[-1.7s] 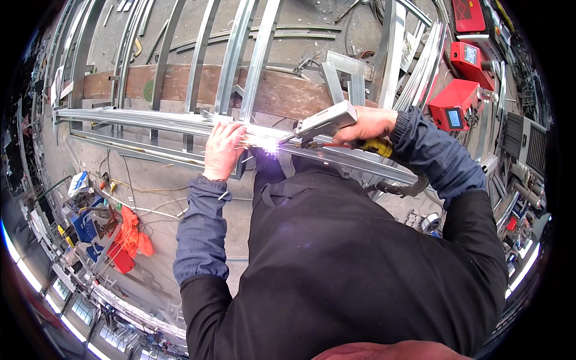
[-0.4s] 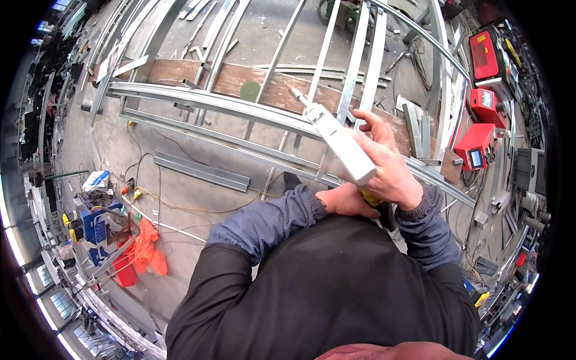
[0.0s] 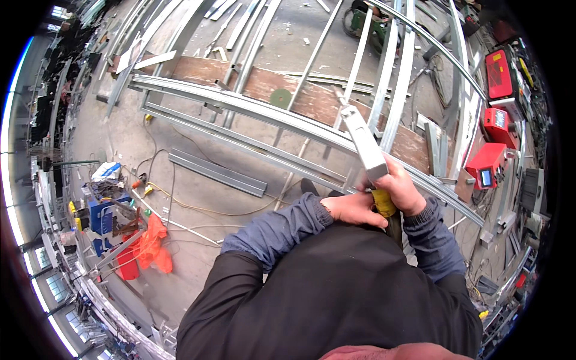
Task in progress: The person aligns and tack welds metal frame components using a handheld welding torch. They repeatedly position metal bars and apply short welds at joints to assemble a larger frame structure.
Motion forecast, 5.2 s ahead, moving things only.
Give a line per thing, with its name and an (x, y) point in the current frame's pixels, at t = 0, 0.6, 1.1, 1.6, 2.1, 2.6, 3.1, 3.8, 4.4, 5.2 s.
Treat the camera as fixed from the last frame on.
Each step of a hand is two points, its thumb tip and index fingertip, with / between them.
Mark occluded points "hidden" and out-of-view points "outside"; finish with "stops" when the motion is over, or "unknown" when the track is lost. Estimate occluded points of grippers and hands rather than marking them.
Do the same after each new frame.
silver handheld welding torch with yellow-taped grip: (367, 151) (318, 153) (290, 156) (289, 158) (291, 156) (293, 158) (295, 161) (363, 156) (317, 18) (338, 112)
left hand: (381, 229)/(394, 210) (264, 119)/(260, 98) (266, 119)/(261, 101) (267, 119)/(261, 102) (266, 120)/(260, 101) (265, 119)/(259, 102) (265, 119)/(260, 101) (259, 131)/(250, 109) (261, 117)/(259, 97) (256, 125)/(254, 104)
right hand: (373, 179)/(360, 155) (328, 173)/(322, 160) (299, 172)/(300, 163) (301, 174)/(301, 166) (302, 172)/(302, 167) (305, 174)/(304, 168) (308, 179)/(308, 166) (374, 175)/(356, 167) (331, 16)/(301, 47) (351, 111)/(340, 130)

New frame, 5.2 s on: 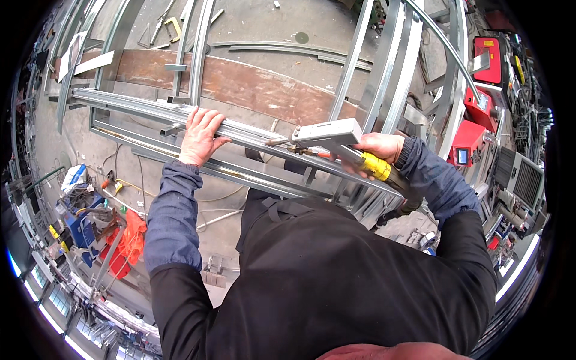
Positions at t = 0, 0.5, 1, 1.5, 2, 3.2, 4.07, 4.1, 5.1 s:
silver handheld welding torch with yellow-taped grip: (331, 138) (327, 141) (327, 137) (328, 138) (330, 139) (346, 140) (146, 158) stops
right hand: (349, 142)/(332, 158) (343, 145)/(329, 160) (342, 144)/(330, 159) (343, 144)/(332, 161) (344, 147)/(333, 162) (374, 162)/(304, 160) (148, 172)/(166, 151) (149, 172)/(167, 151) (151, 174)/(171, 154)

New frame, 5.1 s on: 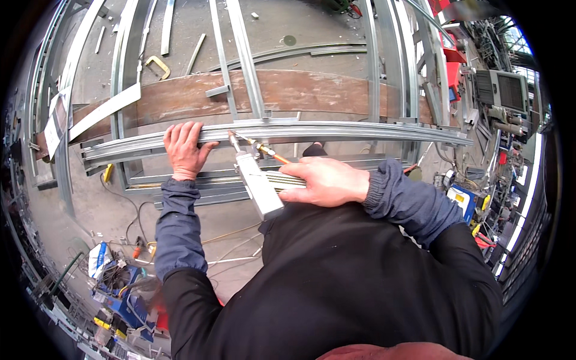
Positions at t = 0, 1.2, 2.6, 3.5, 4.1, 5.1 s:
silver handheld welding torch with yellow-taped grip: (260, 187) (262, 185) (292, 178) (283, 95) (281, 94) (293, 85)
right hand: (285, 197)/(284, 172) (286, 193)/(289, 174) (319, 182)/(307, 167) (295, 90)/(295, 115) (295, 89)/(297, 114) (306, 82)/(303, 108)

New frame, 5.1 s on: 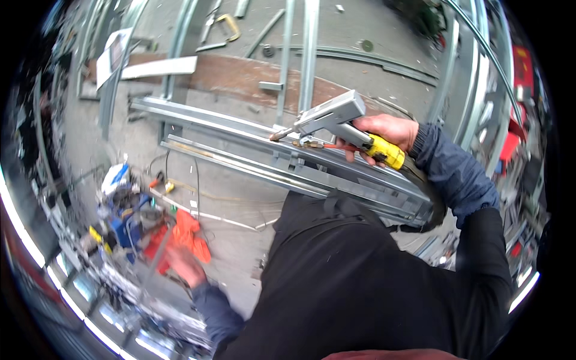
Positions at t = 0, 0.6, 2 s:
silver handheld welding torch with yellow-taped grip: (336, 118) (361, 94) (389, 221)
left hand: (191, 242)/(191, 232) (265, 256)/(232, 235) (200, 120)/(189, 98)
right hand: (349, 122)/(338, 143) (379, 103)/(353, 113) (392, 253)/(372, 224)

